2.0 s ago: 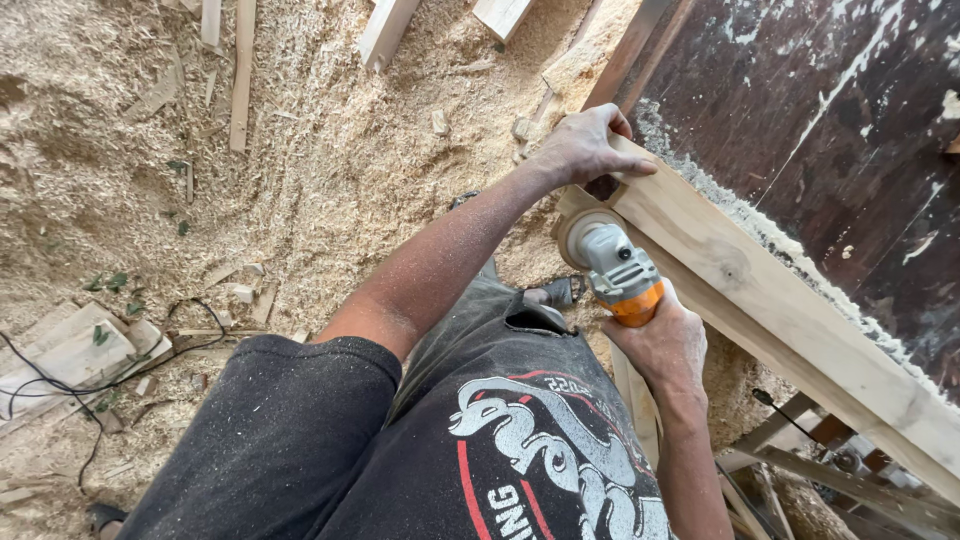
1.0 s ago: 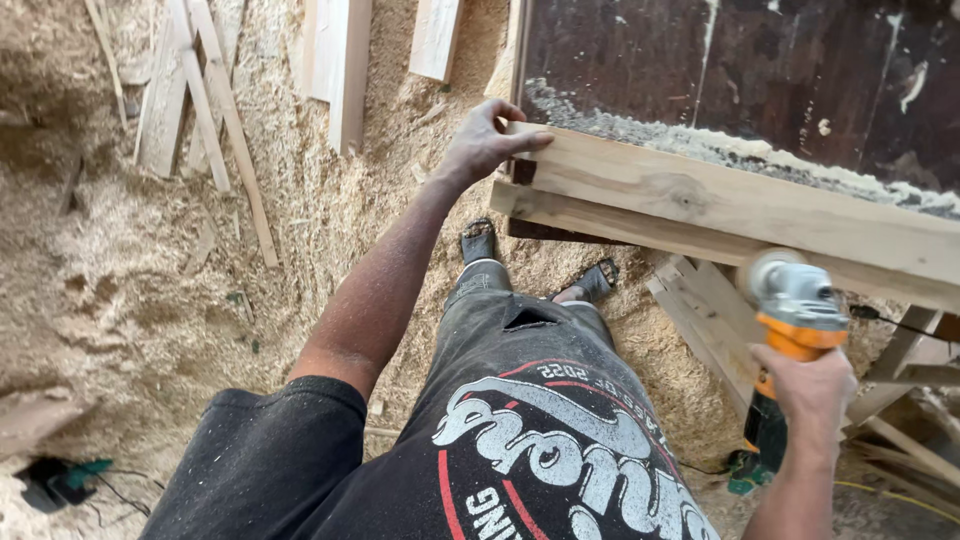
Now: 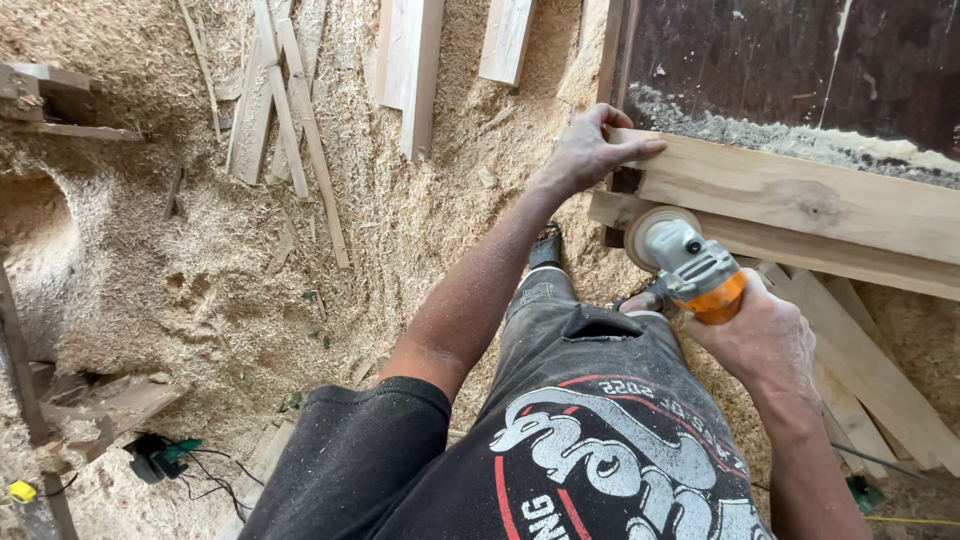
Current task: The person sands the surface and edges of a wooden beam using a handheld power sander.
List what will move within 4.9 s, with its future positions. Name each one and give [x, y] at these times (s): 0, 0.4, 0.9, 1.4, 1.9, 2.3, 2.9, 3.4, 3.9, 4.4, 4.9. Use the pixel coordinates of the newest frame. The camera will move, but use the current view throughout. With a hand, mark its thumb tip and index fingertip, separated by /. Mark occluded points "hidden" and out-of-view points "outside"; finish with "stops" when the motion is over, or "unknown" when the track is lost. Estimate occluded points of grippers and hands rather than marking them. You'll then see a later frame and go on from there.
orange and silver handheld power sander: [710, 293] [686, 282] [776, 352] [859, 362] outside outside outside outside [908, 394] [832, 364] [741, 327]
left hand: [658, 148]/[627, 129] [656, 146]/[625, 126] [657, 186]/[623, 138] [621, 225]/[565, 155] [615, 222]/[552, 149] [618, 225]/[554, 150] [642, 195]/[564, 138] [640, 151]/[575, 129] [626, 155]/[567, 127] [623, 157]/[570, 125] [597, 143]/[585, 123]
right hand: [685, 322]/[721, 280] [667, 316]/[700, 261] [747, 372]/[786, 337] [843, 392]/[876, 351] outside outside outside outside [869, 404]/[916, 390] [797, 377]/[841, 358] [718, 346]/[752, 313]

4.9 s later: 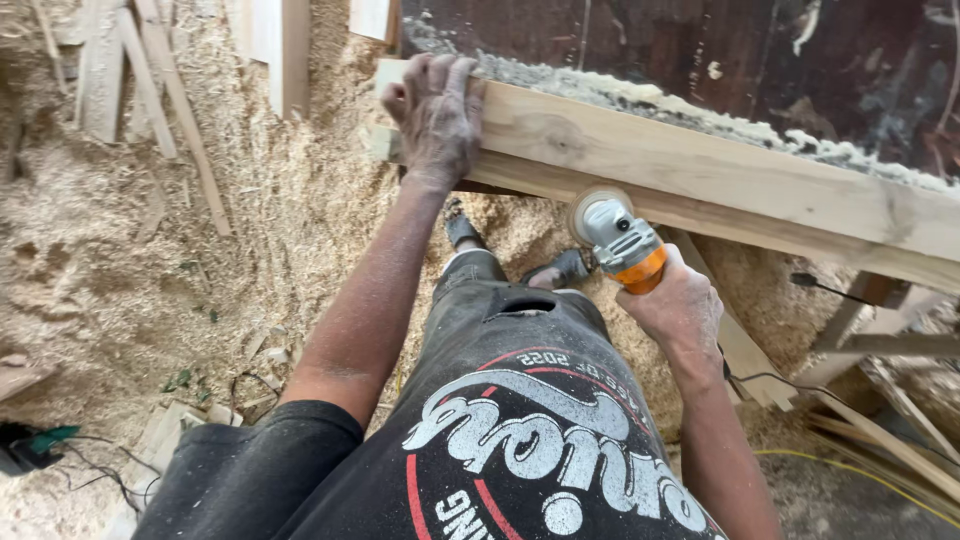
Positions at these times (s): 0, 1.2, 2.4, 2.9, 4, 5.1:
orange and silver handheld power sander: [639, 267] [816, 292] [800, 283] [763, 265] [879, 322] [876, 304]
left hand: [481, 86]/[465, 64] [569, 220]/[576, 158] [554, 225]/[569, 147] [547, 222]/[560, 143] [548, 216]/[561, 137] [571, 217]/[582, 139]
right hand: [619, 289]/[648, 252] [778, 308]/[819, 288] [774, 306]/[807, 298] [743, 292]/[767, 278] [839, 325]/[860, 344] [838, 316]/[867, 322]

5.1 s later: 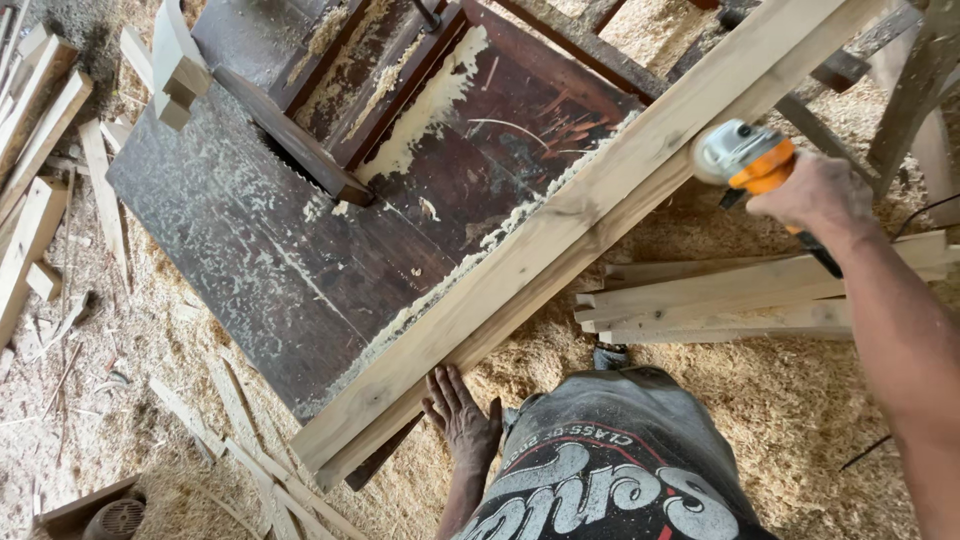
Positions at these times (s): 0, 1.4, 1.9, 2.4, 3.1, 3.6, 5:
orange and silver handheld power sander: [765, 170] [665, 251] [846, 132] [750, 348] [758, 339] [541, 355] [568, 335]
long pale wooden beam: [670, 139] [670, 139] [670, 139] [634, 160] [565, 215] [456, 325] [450, 337]
left hand: [500, 399]/[445, 369] [512, 392]/[459, 360] [521, 383]/[472, 347] [587, 303]/[540, 225] [505, 349]/[474, 272] [403, 436]/[356, 371] [390, 423]/[330, 465]
right hand: [753, 213]/[790, 178] [671, 285]/[675, 249] [815, 169]/[853, 149] [757, 335]/[742, 330] [736, 343]/[739, 329] [534, 393]/[533, 354] [572, 371]/[574, 323]

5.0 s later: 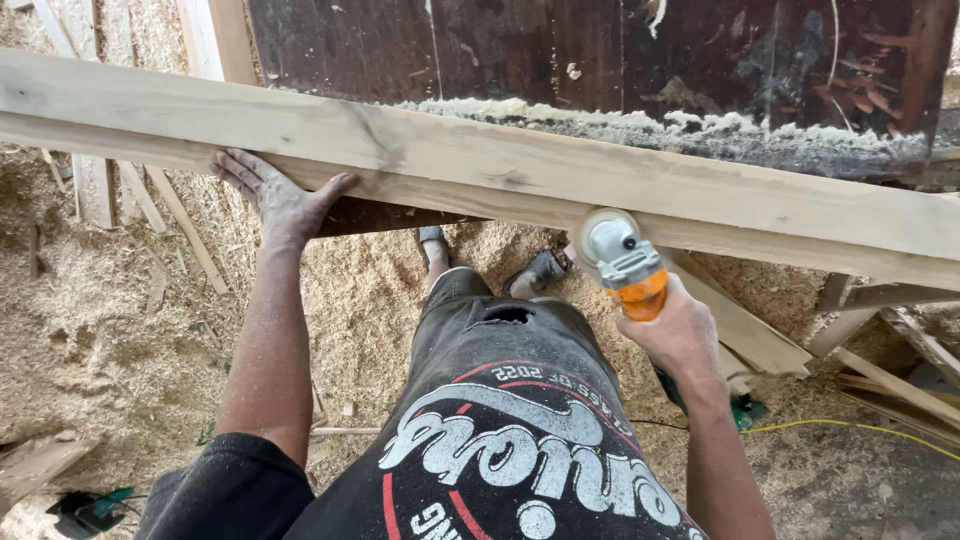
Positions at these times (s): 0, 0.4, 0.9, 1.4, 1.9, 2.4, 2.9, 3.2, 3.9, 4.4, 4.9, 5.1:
orange and silver handheld power sander: [641, 291] [716, 304] [830, 323] [884, 322] [778, 314] [662, 293] [549, 258] [484, 240] [536, 239] [657, 261] [754, 293] [794, 306]
left hand: [354, 182]/[227, 152] [346, 181]/[226, 153] [337, 172]/[232, 150] [336, 165]/[233, 145] [337, 164]/[216, 138] [342, 164]/[217, 135] [345, 161]/[211, 128] [325, 151]/[243, 129] [374, 148]/[258, 122] [393, 147]/[271, 116] [384, 148]/[257, 114] [381, 148]/[256, 111]
right hand: [619, 322]/[650, 285] [695, 335]/[723, 302] [796, 345]/[826, 322] [839, 326]/[860, 319] [740, 321]/[772, 311] [630, 310]/[666, 292] [526, 284]/[556, 253] [464, 269]/[491, 229] [513, 269]/[541, 235] [638, 287]/[666, 256] [724, 314]/[757, 289] [759, 325]/[795, 307]

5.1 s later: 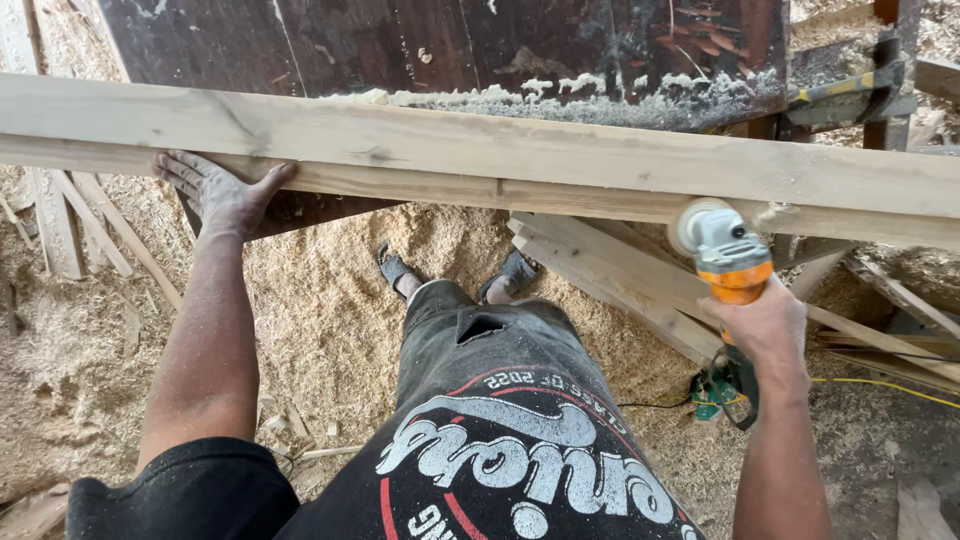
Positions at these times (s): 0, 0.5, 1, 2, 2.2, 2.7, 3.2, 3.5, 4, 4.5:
orange and silver handheld power sander: [737, 280] [839, 309] [787, 302] [674, 289] [638, 283] [585, 277] [475, 271] [683, 273] [445, 249] [499, 246]
left hand: [295, 174]/[166, 154] [284, 174]/[162, 152] [313, 192]/[195, 182] [340, 199]/[217, 185] [347, 196]/[219, 180] [343, 186]/[232, 171] [292, 190]/[206, 178] [197, 211]/[131, 201] [337, 91]/[317, 77] [332, 96]/[317, 88]
right hand: [703, 306]/[740, 282] [797, 308]/[820, 304] [754, 316]/[790, 309] [647, 311]/[681, 289] [615, 306]/[648, 282] [564, 304]/[596, 277] [480, 304]/[501, 259] [634, 314]/[667, 295] [442, 282]/[463, 241] [493, 278]/[513, 241]

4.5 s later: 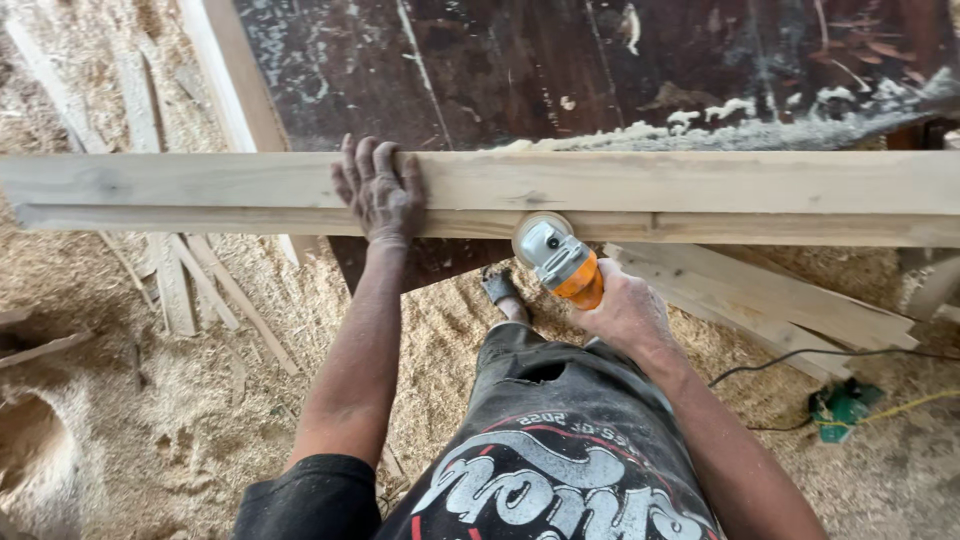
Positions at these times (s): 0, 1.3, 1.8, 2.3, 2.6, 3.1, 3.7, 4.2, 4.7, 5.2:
orange and silver handheld power sander: [578, 279] [908, 312] outside [775, 392] [796, 420] [876, 383] [688, 194] [547, 189] [637, 202] [679, 211]
long pale wooden beam: [534, 197] [534, 197] [534, 197] [702, 178] [724, 183] [736, 139] [300, 109] stops
left hand: [412, 155]/[398, 149] [374, 168]/[360, 158] [386, 142]/[370, 127] [698, 238]/[724, 126] [770, 239]/[837, 135] [649, 196]/[704, 91] [392, 137]/[324, 134] [434, 141]/[349, 142] [406, 149]/[303, 148] [371, 159]/[274, 161]
right hand: [574, 311]/[591, 272] [869, 335]/[900, 313] outside [802, 377]/[785, 369] [794, 413]/[776, 401] [858, 370]/[860, 366] [661, 229]/[684, 187] [546, 224]/[563, 184] [616, 234]/[645, 200] [648, 244]/[681, 209]

